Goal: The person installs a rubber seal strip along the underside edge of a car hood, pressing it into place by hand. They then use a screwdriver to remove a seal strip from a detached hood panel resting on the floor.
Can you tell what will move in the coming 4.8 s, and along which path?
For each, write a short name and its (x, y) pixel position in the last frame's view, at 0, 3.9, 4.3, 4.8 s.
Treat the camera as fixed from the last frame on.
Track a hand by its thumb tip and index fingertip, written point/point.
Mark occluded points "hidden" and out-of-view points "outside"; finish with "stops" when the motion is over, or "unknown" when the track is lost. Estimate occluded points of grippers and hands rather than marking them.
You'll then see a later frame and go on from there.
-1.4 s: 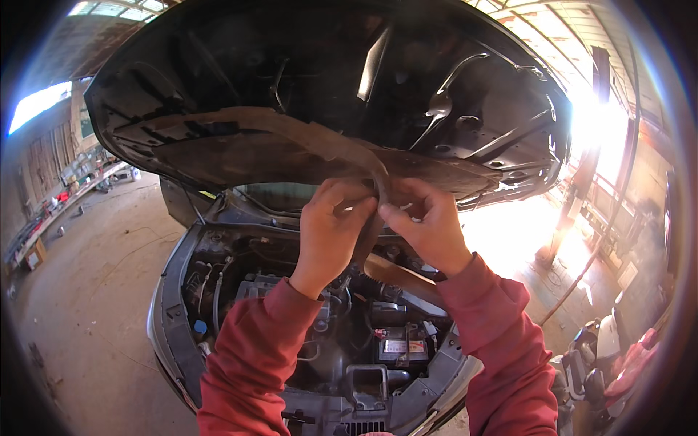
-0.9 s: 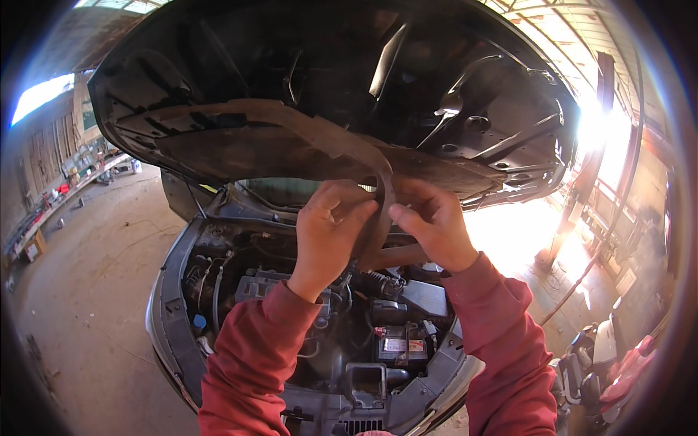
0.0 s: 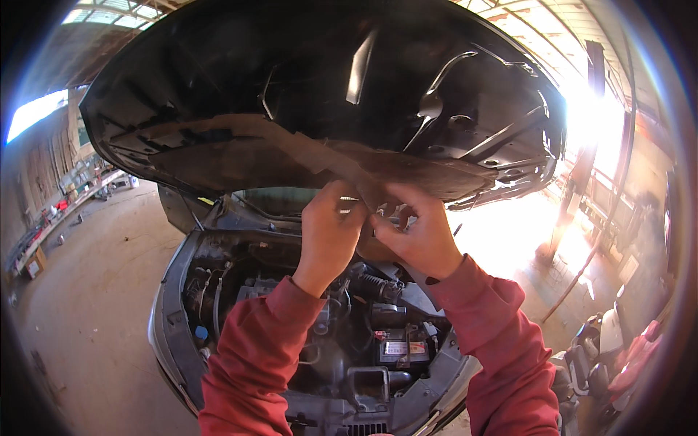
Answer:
brown rubber seal strip: (327, 159) (368, 134) (354, 119) (354, 119)
black car hood: (325, 93) (389, 88) (332, 91) (361, 97)
left hand: (361, 202)/(361, 195) (363, 140)/(359, 146) (387, 205)/(389, 200) (461, 220)/(450, 196)
right hand: (375, 220)/(380, 186) (569, 117)/(575, 108) (572, 124)/(579, 112) (596, 117)/(581, 108)

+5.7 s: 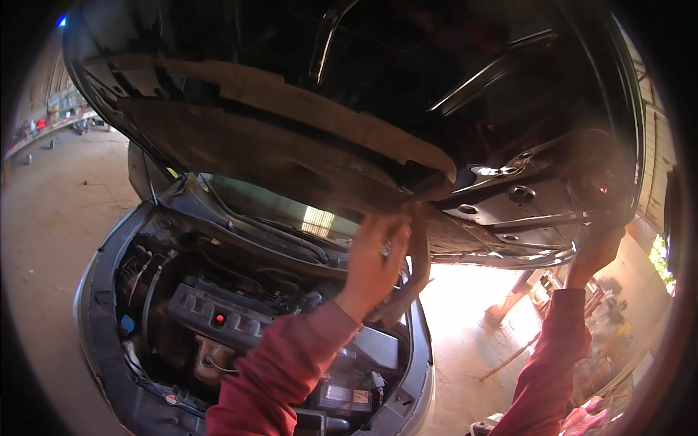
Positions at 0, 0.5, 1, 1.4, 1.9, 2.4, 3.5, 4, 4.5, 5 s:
brown rubber seal strip: (382, 136) (366, 132) (364, 136) (366, 147) (373, 151) (371, 143) (353, 139) (380, 148) (370, 160) (366, 155)
black car hood: (365, 104) (363, 93) (361, 97) (353, 90) (365, 101) (363, 98) (351, 90) (359, 88) stops
left hand: (405, 230)/(402, 222) (377, 141)/(377, 132) (371, 155)/(372, 141) (366, 161)/(367, 145) (359, 163)/(364, 145) (372, 166)/(369, 150) (347, 178)/(352, 145) (376, 127)/(362, 162) (358, 149)/(344, 182) (354, 157)/(346, 198)
right hand: (616, 224)/(611, 210) (613, 225)/(604, 213) (613, 227)/(604, 215) (617, 232)/(610, 217) (623, 232)/(612, 222) (623, 231)/(613, 216) (594, 224)/(597, 216) (532, 252)/(558, 230) (346, 198)/(373, 155) (338, 154)/(340, 113)

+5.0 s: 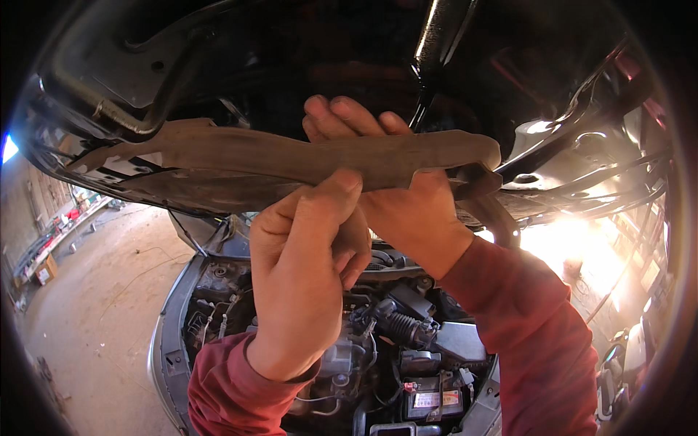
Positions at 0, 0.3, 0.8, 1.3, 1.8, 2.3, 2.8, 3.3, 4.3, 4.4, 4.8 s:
brown rubber seal strip: (371, 159) (369, 165) (363, 165) (364, 165) (370, 161) (375, 159) (372, 150) (375, 146) (366, 161) (367, 159) (367, 138)
left hand: (339, 178)/(344, 243) (334, 186)/(349, 241) (336, 185)/(355, 237) (338, 182)/(365, 229) (347, 175)/(350, 251) (346, 175)/(349, 247) (349, 168)/(377, 217) (352, 167)/(383, 213) (367, 181)/(368, 152) (370, 177)/(369, 145) (374, 159)/(381, 135)
right hand: (343, 166)/(322, 116) (365, 176)/(344, 128) (373, 201)/(368, 166) (353, 180)/(336, 130) (359, 187)/(338, 133) (379, 231)/(364, 186) (398, 173)/(373, 173) (398, 164)/(370, 164) (405, 166)/(404, 224) (408, 160)/(407, 223) (411, 183)/(433, 175)

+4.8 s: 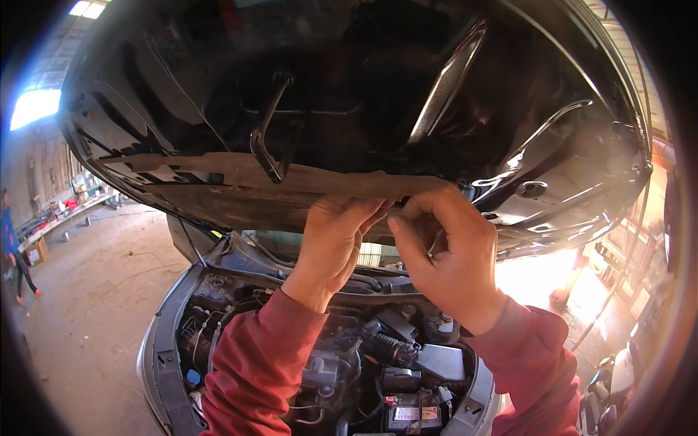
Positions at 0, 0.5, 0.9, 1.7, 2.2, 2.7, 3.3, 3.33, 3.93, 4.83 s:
brown rubber seal strip: (371, 185) (370, 178) (368, 177) (364, 182) (365, 182) (367, 182) (363, 181) (362, 181) (353, 178) (352, 178)
left hand: (373, 199)/(380, 183) (370, 190)/(377, 174) (372, 196)/(371, 173) (367, 195)/(377, 189) (366, 193)/(378, 189) (365, 194)/(374, 187) (382, 195)/(384, 192) (383, 194)/(383, 191) (379, 191)/(371, 192) (386, 198)/(363, 194)
right hand: (396, 216)/(409, 212) (409, 188)/(405, 174) (402, 188)/(408, 180) (403, 189)/(406, 182) (403, 188)/(405, 183) (403, 189)/(405, 182) (403, 189)/(404, 182) (403, 189)/(404, 182) (409, 192)/(405, 180) (405, 194)/(397, 181)

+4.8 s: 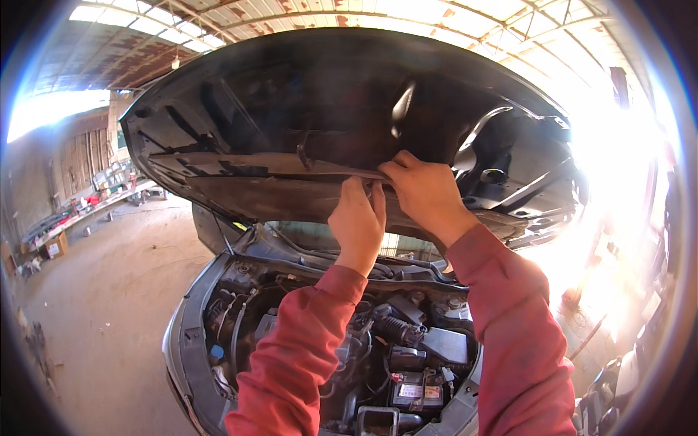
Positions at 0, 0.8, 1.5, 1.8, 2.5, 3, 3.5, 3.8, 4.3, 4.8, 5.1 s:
brown rubber seal strip: (362, 172) (370, 172) (400, 168) (400, 168) (362, 185) (382, 196) (389, 208) (376, 205) (391, 210) (381, 209) (395, 209)
small black retaining clip: hidden hidden hidden hidden hidden hidden hidden (443, 276) (456, 264) (468, 252) (482, 249)
left hand: (381, 184)/(365, 182) (379, 188)/(387, 207) (364, 386)/(364, 399) (376, 435)/outside outside outside (385, 355)/(386, 353) (444, 283)/(442, 272) (468, 250)/(460, 242) (468, 259)/(468, 250) (480, 254)/(482, 244)
right hand: (395, 181)/(390, 172) (398, 178)/(390, 168) (477, 289)/(474, 260) (456, 298)/(451, 258) (435, 273)/(433, 252) (484, 207)/(480, 205) (478, 217)/(478, 209) (471, 225)/(474, 215) (471, 235)/(475, 225) (478, 223)/(480, 219) (483, 232)/(485, 223)

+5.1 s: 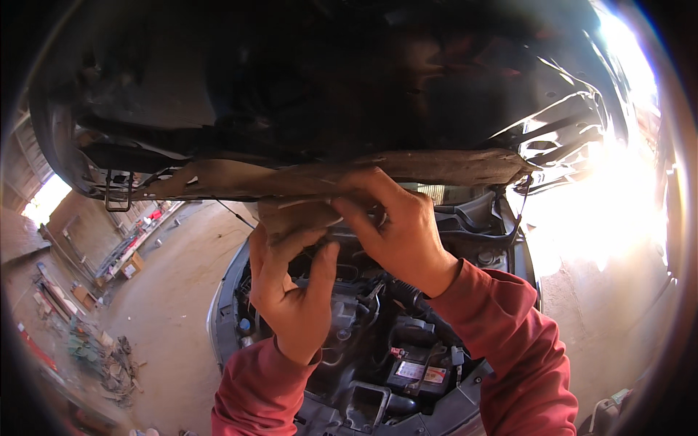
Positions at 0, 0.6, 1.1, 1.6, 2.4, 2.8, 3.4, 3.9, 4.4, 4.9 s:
brown rubber seal strip: (278, 182) (263, 176) (270, 175) (261, 173) (251, 165) (251, 163) (255, 165) stops
small black retaining clip: (327, 238) (376, 241) (404, 243) hidden hidden hidden hidden hidden hidden hidden
left hand: (327, 246)/(319, 232) (351, 246)/(346, 218) (342, 188)/(321, 171) (331, 197)/(306, 163) (323, 207)/(311, 188) (324, 209)/(306, 191) (331, 214)/(315, 193) (339, 200)/(323, 181) (325, 149)/(308, 136) (329, 154)/(305, 141)
right hand: (342, 203)/(349, 185) (364, 231)/(364, 221) (415, 242)/(412, 231) (361, 199)/(365, 185) (342, 214)/(339, 196) (339, 209)/(335, 186) (348, 205)/(346, 181) (343, 181)/(344, 166) (331, 138)/(322, 131) (325, 121)/(334, 119)

